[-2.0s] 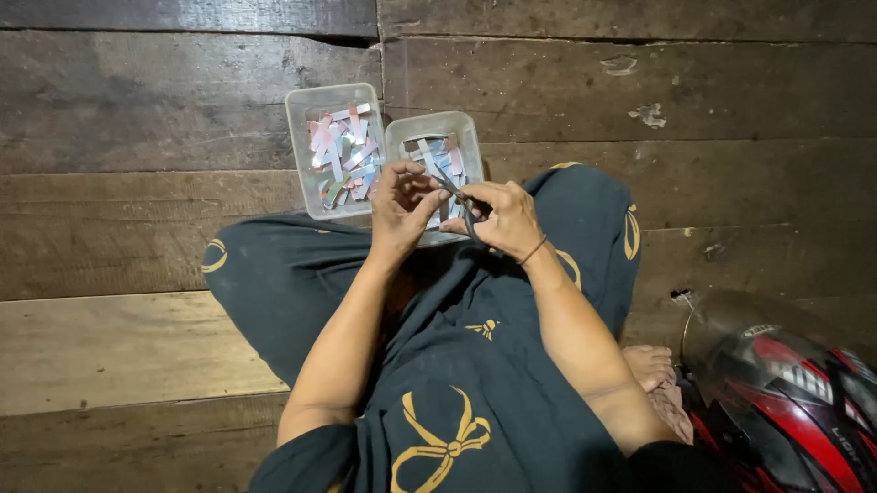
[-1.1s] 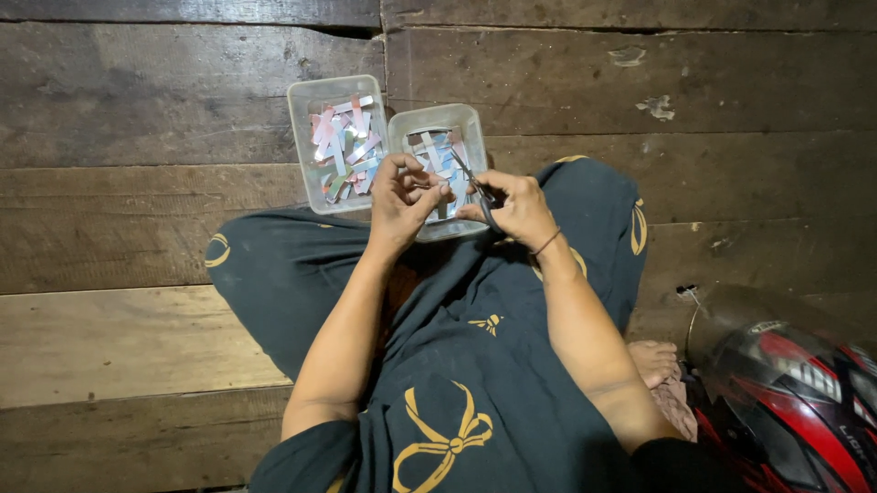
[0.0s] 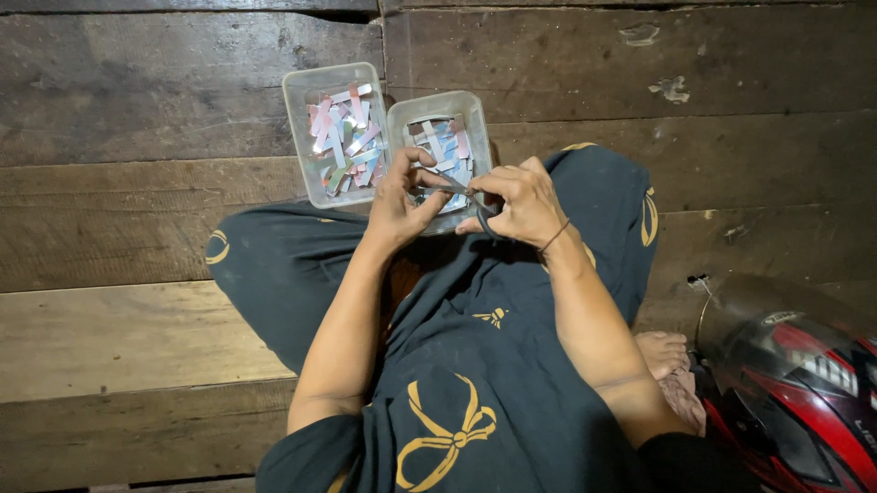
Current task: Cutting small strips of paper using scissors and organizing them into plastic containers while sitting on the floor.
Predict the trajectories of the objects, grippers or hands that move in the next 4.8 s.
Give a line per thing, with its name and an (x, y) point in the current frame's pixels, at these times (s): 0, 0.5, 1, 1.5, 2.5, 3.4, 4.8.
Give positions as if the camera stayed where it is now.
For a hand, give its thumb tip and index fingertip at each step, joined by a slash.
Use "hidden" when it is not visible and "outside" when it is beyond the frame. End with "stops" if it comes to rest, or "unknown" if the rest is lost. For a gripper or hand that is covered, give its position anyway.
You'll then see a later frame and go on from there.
small pale paper strip: (434, 190) (432, 188) (419, 169) (414, 166) (423, 169) (438, 169) (437, 178)
left hand: (448, 195)/(432, 165) (445, 190)/(431, 160) (426, 171)/(408, 159) (421, 164)/(410, 154) (418, 164)/(395, 154) (443, 178)/(435, 155) (446, 180)/(430, 158)
right hand: (459, 229)/(473, 194) (458, 228)/(469, 198) (448, 217)/(459, 195) (447, 213)/(458, 195) (436, 226)/(455, 190) (444, 211)/(468, 183) (460, 204)/(471, 173)

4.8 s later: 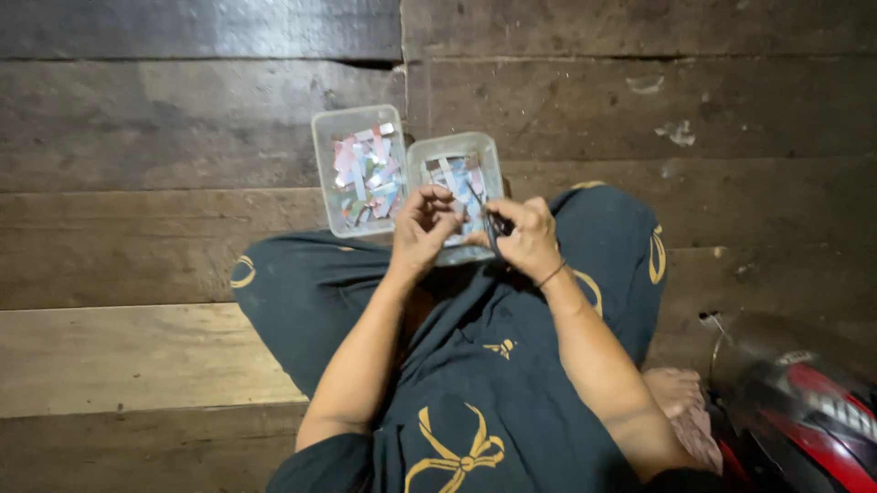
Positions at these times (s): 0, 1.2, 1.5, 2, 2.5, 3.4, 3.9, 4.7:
black-handled scissors: (486, 215) (483, 226) (484, 227) (489, 222) (483, 220) (481, 219) (496, 208) (510, 201)
left hand: (460, 214)/(446, 194) (456, 220)/(448, 198) (457, 220)/(447, 198) (446, 202)/(428, 188) (456, 210)/(443, 182) (462, 217)/(445, 194) (451, 209)/(435, 193) (461, 207)/(464, 201)
right hand: (473, 236)/(485, 208) (469, 258)/(484, 226) (468, 261)/(481, 229) (467, 244)/(477, 228) (464, 250)/(482, 218) (461, 248)/(482, 218) (472, 230)/(489, 207) (484, 218)/(505, 194)

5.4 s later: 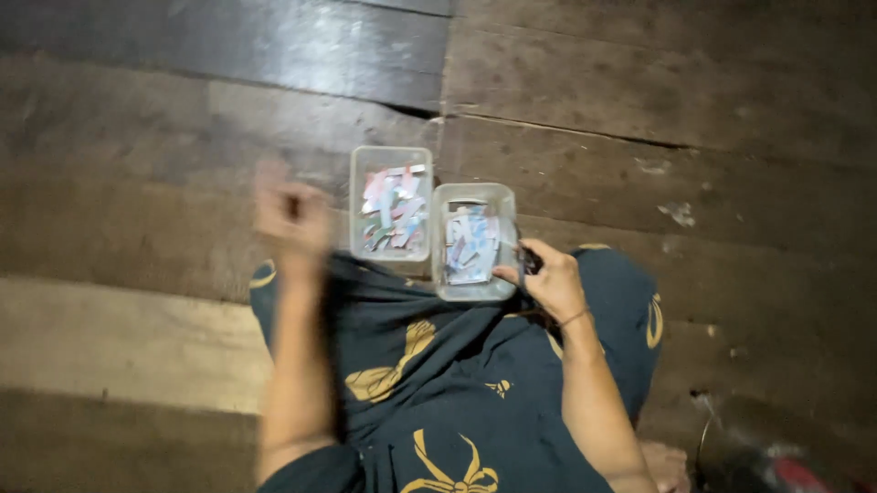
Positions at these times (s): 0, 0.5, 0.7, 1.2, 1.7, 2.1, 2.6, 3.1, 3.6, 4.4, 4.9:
black-handled scissors: (521, 255) (519, 257) (516, 250) (505, 249) (497, 253) (492, 256) (496, 256) (496, 256) (499, 255) (494, 264) (494, 266)
small pale paper strip: hidden (210, 204) (390, 203) (477, 240) (474, 243) (472, 242) (478, 247) (478, 248) (478, 245) (464, 251) (462, 253)
left hand: (303, 192)/(301, 188) (208, 199)/(194, 197) (392, 218)/(391, 207) (481, 248)/(482, 231) (477, 248)/(476, 232) (478, 247)/(478, 233) (481, 252)/(483, 246) (480, 251)/(483, 247) (480, 249)/(482, 240) (474, 257)/(474, 228) (470, 258)/(470, 233)
right hand: (496, 272)/(516, 249) (498, 272)/(522, 240) (494, 268)/(519, 242) (487, 271)/(503, 248) (477, 275)/(495, 250) (474, 281)/(496, 256) (475, 281)/(497, 254) (475, 280)/(496, 258) (480, 272)/(495, 254) (477, 292)/(494, 263) (475, 294)/(492, 266)

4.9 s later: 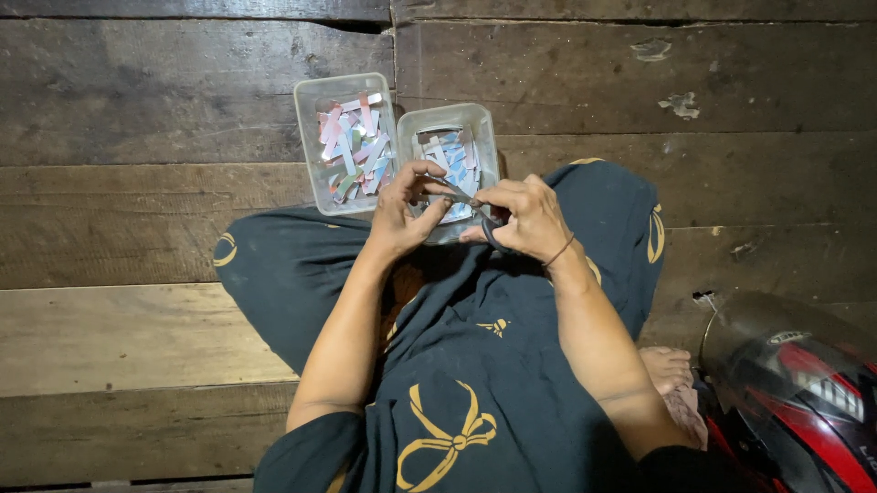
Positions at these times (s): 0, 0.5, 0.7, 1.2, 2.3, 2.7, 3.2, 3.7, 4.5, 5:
black-handled scissors: (477, 204) (478, 196) (477, 195) (477, 193) (476, 197) (487, 187) (473, 197) (474, 197) (484, 189) (476, 200)
small pale paper strip: (438, 197) (439, 180) (439, 177) (446, 181) (449, 189) (448, 190) (443, 190) (444, 190) (445, 187) (441, 196)
left hand: (448, 201)/(444, 172) (436, 181)/(419, 163) (439, 180)/(423, 164) (452, 187)/(433, 149) (456, 196)/(435, 164) (456, 193)/(428, 164) (454, 194)/(429, 165) (453, 196)/(431, 168) (455, 190)/(433, 161) (455, 198)/(439, 169)
right hand: (461, 239)/(475, 205) (460, 227)/(467, 207) (458, 226)/(467, 204) (457, 223)/(475, 192) (456, 228)/(478, 198) (462, 209)/(482, 186) (453, 229)/(474, 195) (455, 228)/(476, 195) (462, 221)/(482, 192) (460, 231)/(479, 200)

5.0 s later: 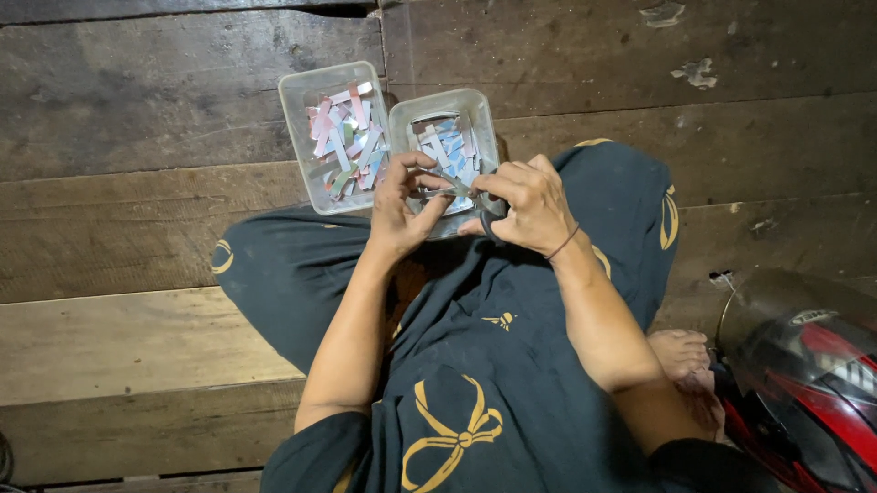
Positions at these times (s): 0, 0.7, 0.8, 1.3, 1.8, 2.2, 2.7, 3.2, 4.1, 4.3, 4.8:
black-handled scissors: (474, 194) (475, 198) (475, 199) (490, 173) (497, 165) (495, 165) (486, 173) (478, 183) (481, 176) (488, 174) (479, 193)
small pale paper strip: (437, 192) (438, 194) (438, 195) (399, 167) (360, 140) stops
small pale paper strip: hidden hidden hidden hidden hidden hidden (447, 164) (454, 175) (455, 171) (447, 170) (443, 190)
left hand: (451, 194)/(433, 165) (448, 196)/(431, 169) (450, 196)/(431, 168) (401, 167)/(402, 162) (434, 159)/(443, 152) (434, 163)/(436, 162) (454, 176)/(448, 153) (460, 181)/(456, 164) (462, 180)/(457, 164) (458, 179)/(450, 151) (460, 194)/(445, 151)
right hand: (458, 228)/(477, 194) (459, 230)/(478, 197) (459, 230)/(477, 197) (468, 203)/(489, 175) (472, 191)/(497, 162) (476, 195)/(496, 161) (462, 206)/(485, 173) (455, 220)/(477, 185) (459, 207)/(478, 178) (465, 206)/(484, 177) (462, 229)/(482, 193)

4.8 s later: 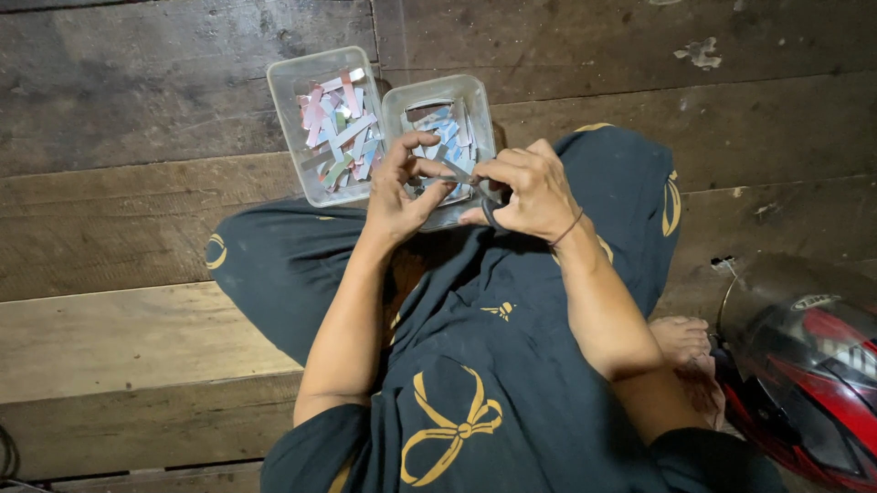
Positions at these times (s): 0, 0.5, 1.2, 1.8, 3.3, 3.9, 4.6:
small pale paper strip: (438, 179) (440, 181) (435, 162) (432, 160) (441, 170) stops
left hand: (456, 183)/(439, 139) (455, 186)/(437, 150) (429, 165)/(411, 148) (435, 164)/(426, 144) (450, 179)/(423, 150) (449, 176)/(420, 154) (446, 174)/(424, 140)

